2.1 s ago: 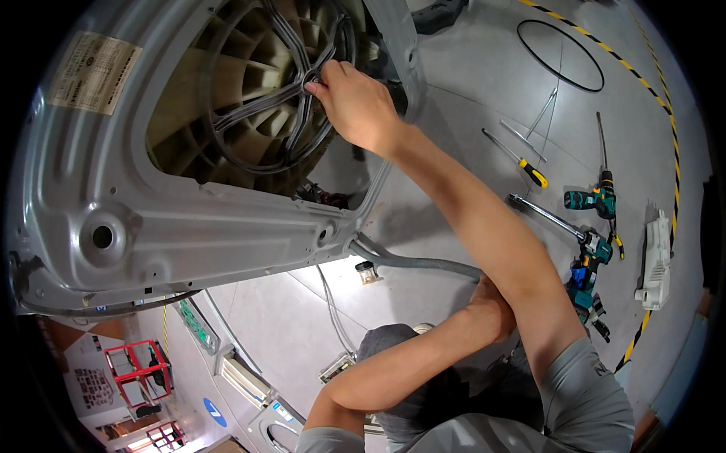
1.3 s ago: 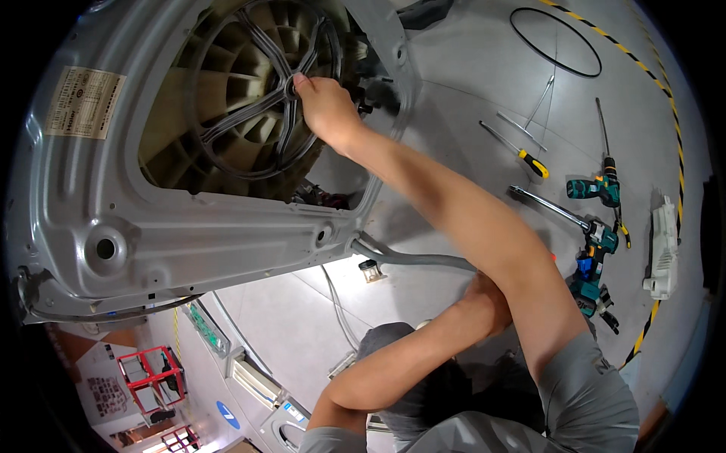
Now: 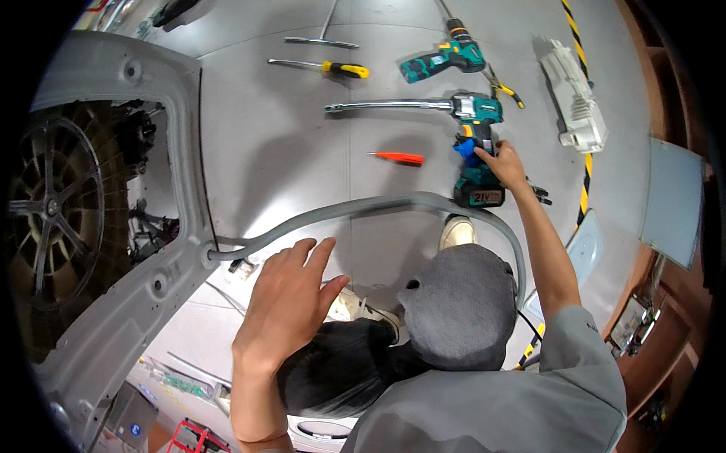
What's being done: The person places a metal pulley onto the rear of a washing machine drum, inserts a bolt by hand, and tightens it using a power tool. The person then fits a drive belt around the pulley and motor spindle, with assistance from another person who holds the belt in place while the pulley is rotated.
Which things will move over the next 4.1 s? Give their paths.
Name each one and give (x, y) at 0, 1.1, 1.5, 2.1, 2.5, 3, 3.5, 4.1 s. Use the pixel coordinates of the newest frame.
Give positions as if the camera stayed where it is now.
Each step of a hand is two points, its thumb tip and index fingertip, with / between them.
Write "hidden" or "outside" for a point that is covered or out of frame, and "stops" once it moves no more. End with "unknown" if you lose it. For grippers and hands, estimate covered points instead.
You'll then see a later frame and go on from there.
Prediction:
teal cordless impact wrench with long socket extension: (476, 122) (130, 424) (111, 426) (95, 412) (114, 393) (80, 383) hidden hidden
left hand: (342, 280)/(327, 244) (125, 160)/(149, 137) (82, 174)/(101, 155) (89, 170)/(105, 157) (86, 184)/(103, 163) (87, 166)/(103, 131) (87, 179)/(115, 129) (104, 158)/(118, 124)
right hand: (475, 147)/(497, 141) (345, 167)/(319, 125) (293, 184)/(261, 155) (293, 182)/(262, 149) (323, 155)/(304, 129) (276, 171)/(249, 138) (281, 183)/(253, 142) (297, 171)/(271, 144)

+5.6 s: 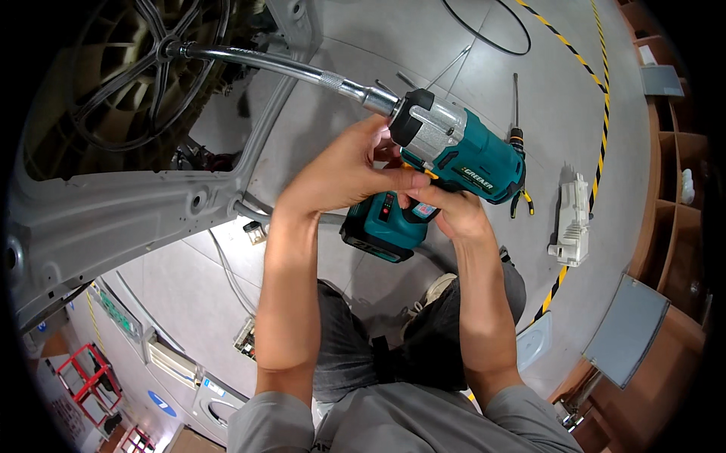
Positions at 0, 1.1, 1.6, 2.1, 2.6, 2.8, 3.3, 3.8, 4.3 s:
teal cordless impact wrench with long socket extension: (448, 156) (452, 156) (457, 164) (455, 163) (454, 177) (451, 178) (439, 184) (434, 192) (439, 185)
left hand: (419, 185)/(419, 134) (421, 173)/(428, 157) (420, 187)/(427, 166) (400, 179)/(414, 91) (381, 183)/(407, 81) (374, 190)/(410, 83) (352, 192)/(398, 79) (348, 188)/(396, 80) (353, 182)/(400, 83)
right hand: (413, 191)/(401, 165) (412, 193)/(407, 170) (414, 193)/(412, 172) (419, 195)/(417, 178) (414, 198)/(414, 187) (411, 199)/(413, 190) (397, 210)/(411, 175) (403, 205)/(410, 182) (396, 205)/(404, 181)

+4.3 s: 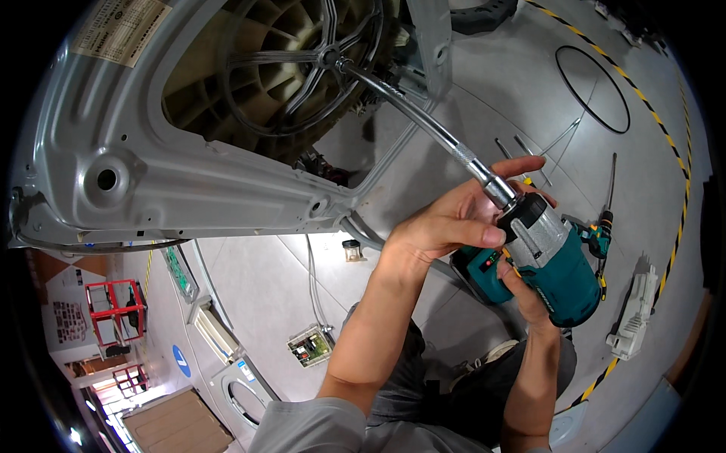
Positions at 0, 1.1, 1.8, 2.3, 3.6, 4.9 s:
teal cordless impact wrench with long socket extension: (544, 258) (550, 242) (551, 240) (551, 237) (563, 275) (616, 278)
left hand: (498, 243)/(536, 161) (520, 238)/(529, 152) (518, 242)/(532, 155) (520, 241)/(531, 154) (541, 269)/(547, 229) (537, 246)/(538, 235)
right hand: (500, 265)/(513, 246) (507, 253)/(508, 247) (507, 252)/(511, 243) (506, 252)/(509, 241) (530, 283)/(539, 268) (601, 274)/(601, 266)

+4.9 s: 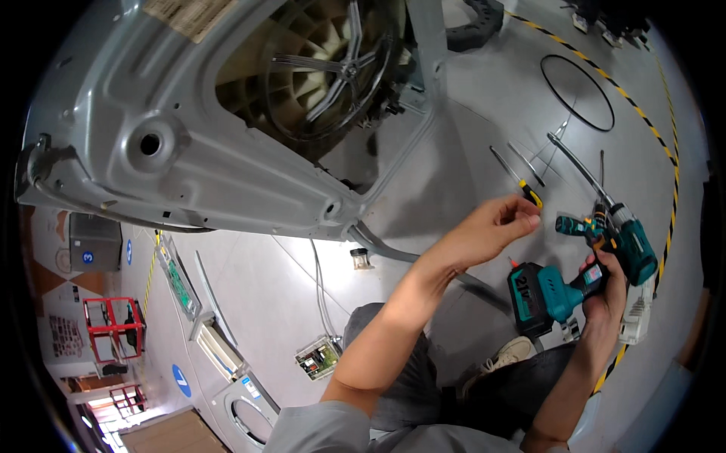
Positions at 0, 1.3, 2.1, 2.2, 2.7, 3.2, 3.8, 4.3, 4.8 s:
teal cordless impact wrench with long socket extension: (613, 251) (645, 283) (619, 315) (617, 306) (608, 287) (609, 287) (600, 285) stops
left hand: (537, 222)/(537, 216) (507, 174)/(518, 178) (513, 229)/(515, 234) (519, 227)/(530, 242) (548, 368)/(625, 337) (589, 356)/(585, 323) (526, 352)/(528, 319) (508, 354)/(510, 320) (498, 349)/(500, 316)
right hand: (599, 251)/(598, 244) (645, 268)/(646, 259) (618, 311)/(618, 301) (617, 301)/(616, 292) (613, 287)/(611, 282) (636, 278)/(634, 273) unknown

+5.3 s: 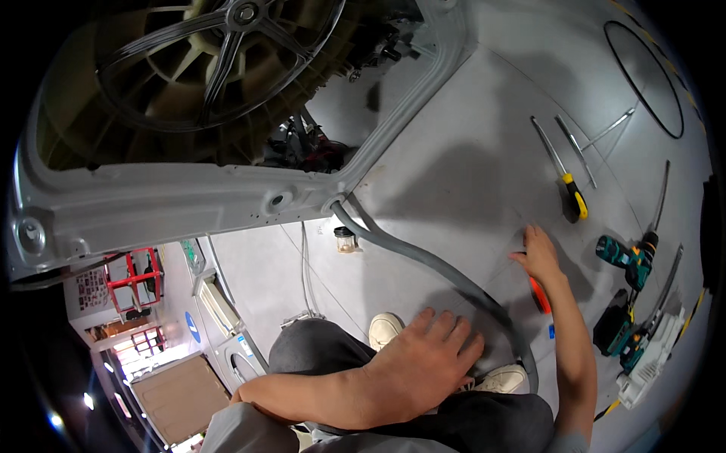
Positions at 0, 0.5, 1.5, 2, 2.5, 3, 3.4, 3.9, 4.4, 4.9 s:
left hand: (462, 382)/(472, 340) (482, 342)/(487, 300) (480, 336)/(490, 296) (477, 333)/(487, 300) (482, 345)/(491, 305) (481, 341)/(485, 306) (480, 345)/(486, 308) (479, 360)/(490, 316) (483, 356)/(492, 314) (487, 336)/(489, 309)

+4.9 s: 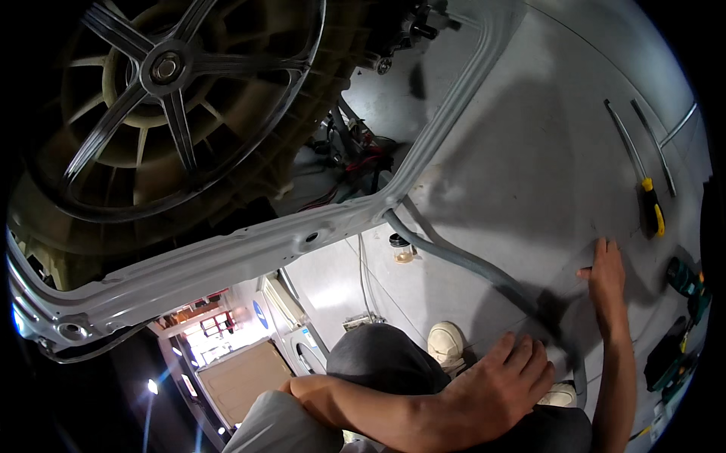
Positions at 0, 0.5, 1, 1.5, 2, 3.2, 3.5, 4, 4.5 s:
left hand: (530, 398)/(541, 369) (538, 390)/(551, 352) (538, 385)/(553, 351) (535, 389)/(550, 355) (524, 406)/(542, 373) (475, 432)/(490, 412) (495, 437)/(509, 418) outside/(526, 442) outside/(512, 449)
right hand: (585, 271)/(598, 245) (590, 274)/(602, 251) (590, 276)/(605, 247) (590, 275)/(602, 249) (590, 271)/(602, 245) (571, 263)/(587, 238) (576, 273)/(591, 244) outside unknown

